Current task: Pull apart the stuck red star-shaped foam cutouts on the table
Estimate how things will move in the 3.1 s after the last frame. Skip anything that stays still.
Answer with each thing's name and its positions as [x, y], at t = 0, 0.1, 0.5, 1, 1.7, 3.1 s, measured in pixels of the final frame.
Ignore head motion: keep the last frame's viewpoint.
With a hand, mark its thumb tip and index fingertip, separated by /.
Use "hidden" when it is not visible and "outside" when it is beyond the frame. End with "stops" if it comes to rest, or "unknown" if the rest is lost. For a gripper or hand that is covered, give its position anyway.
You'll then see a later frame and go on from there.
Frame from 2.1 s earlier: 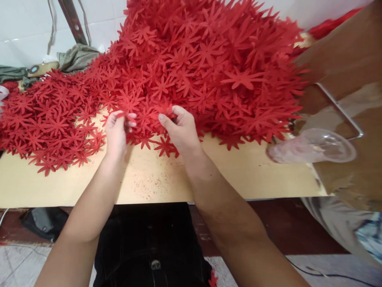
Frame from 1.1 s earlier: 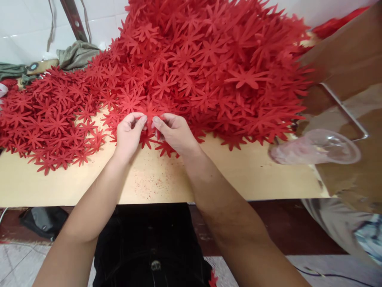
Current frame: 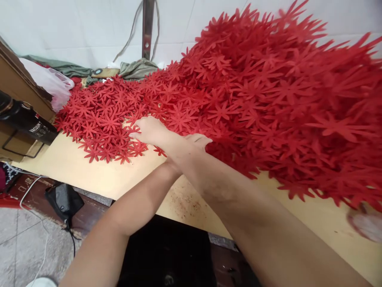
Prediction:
stack of red star-shaped foam cutouts: [131, 128] [131, 128] [133, 121] [198, 116] [183, 135] hidden
right hand: [130, 135]/[136, 131] [128, 137]/[133, 127] [130, 130]/[134, 120] [217, 94]/[189, 94] [187, 113]/[179, 128] [141, 126]/[151, 109]

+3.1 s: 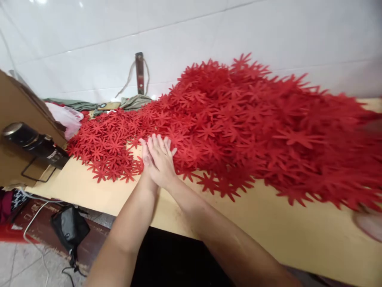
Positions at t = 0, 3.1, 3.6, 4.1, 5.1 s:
left hand: [148, 144]/[154, 132] [154, 136]/[181, 128] [160, 136]/[184, 129] unknown
right hand: [143, 148]/[150, 133] [168, 131]/[171, 115] [168, 129]/[172, 113] [141, 152]/[145, 126] [163, 152]/[169, 137]

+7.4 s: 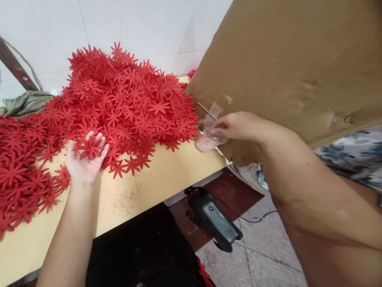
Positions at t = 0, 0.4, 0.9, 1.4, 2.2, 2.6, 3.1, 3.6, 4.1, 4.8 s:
stack of red star-shaped foam cutouts: [90, 147] [105, 151] [112, 145] [110, 145] [111, 148] [110, 147] [113, 148] [109, 147] [113, 143] [110, 139]
left hand: [71, 139]/[92, 133] [86, 142]/[107, 139] [105, 144]/[106, 139] [110, 145]/[108, 145] [110, 145]/[106, 144] [109, 144]/[105, 144] [116, 147]/[110, 145] [112, 145]/[111, 147] [112, 145]/[109, 145] [107, 144]/[104, 147]
right hand: [208, 131]/[211, 133] [113, 155]/[111, 143] [112, 143]/[114, 140] [112, 143]/[114, 146] [120, 134]/[120, 139] [124, 138]/[117, 131] [123, 135]/[122, 135] [109, 146]/[111, 147] [116, 135]/[125, 144] [112, 142]/[118, 147]

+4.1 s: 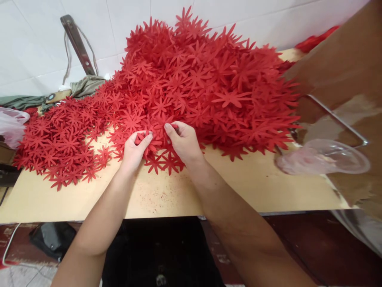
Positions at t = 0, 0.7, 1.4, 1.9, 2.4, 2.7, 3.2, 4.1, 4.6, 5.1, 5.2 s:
stack of red star-shaped foam cutouts: [155, 132] [153, 127] [153, 129] [175, 126] [156, 132] [157, 135] [132, 126] [152, 134] [138, 129] [150, 138] [151, 138]
left hand: [154, 134]/[150, 133] [149, 132]/[144, 135] [143, 130]/[138, 133] [139, 128]/[134, 133] [155, 135]/[150, 134] [162, 138]/[156, 134] [139, 128]/[134, 131] [150, 134]/[146, 123] [138, 129]/[131, 123] [150, 132]/[150, 135] [153, 134]/[152, 134]
right hand: [161, 124]/[169, 135] [155, 131]/[160, 138] [164, 126]/[174, 123] [173, 120]/[174, 131] [159, 132]/[167, 129] [152, 136]/[161, 134] [173, 121]/[175, 117] [158, 133]/[162, 115] [160, 132]/[159, 122] [151, 135]/[152, 135] [153, 134]/[154, 134]

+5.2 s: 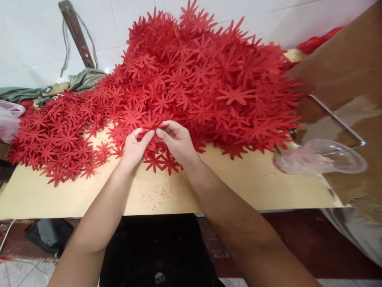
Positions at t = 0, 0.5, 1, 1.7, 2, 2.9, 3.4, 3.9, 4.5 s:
stack of red star-shaped foam cutouts: [153, 134] [153, 131] [154, 129] [149, 125] [155, 131] [159, 133] [153, 129] [149, 131] [148, 133]
left hand: [155, 130]/[153, 131] [156, 131]/[150, 135] [155, 131]/[150, 132] [145, 126]/[141, 121] [154, 129]/[154, 130] [162, 136]/[157, 138] [147, 127]/[145, 130] [148, 127]/[143, 133] [136, 122]/[149, 126]
right hand: [155, 130]/[156, 130] [173, 116]/[173, 128] [162, 124]/[170, 138] [162, 125]/[165, 115] [159, 127]/[162, 128] [164, 123]/[165, 127] [162, 125]/[167, 134] [155, 132]/[160, 138] [147, 137]/[149, 137]

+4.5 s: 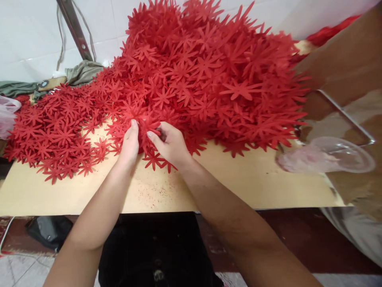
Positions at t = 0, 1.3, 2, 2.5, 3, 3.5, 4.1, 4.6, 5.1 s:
stack of red star-shaped foam cutouts: [147, 129] [158, 126] [157, 125] [160, 127] [157, 125] [151, 126] [154, 126] [153, 125] [150, 126]
red star-shaped foam cutout: hidden [168, 117] [186, 110] hidden hidden hidden hidden hidden hidden
left hand: [134, 117]/[149, 122] [162, 130]/[160, 129] [159, 129]/[155, 128] [163, 131]/[160, 128] [158, 129]/[154, 127] [150, 124]/[144, 127] [150, 124]/[144, 128] [153, 125]/[146, 130] [146, 121]/[141, 127]
right hand: [146, 133]/[148, 133] [158, 124]/[159, 124] [171, 112]/[173, 109] [165, 116]/[166, 128] [153, 128]/[156, 126] [163, 120]/[165, 105] [160, 124]/[156, 123] [155, 126]/[158, 124] [174, 113]/[172, 104]

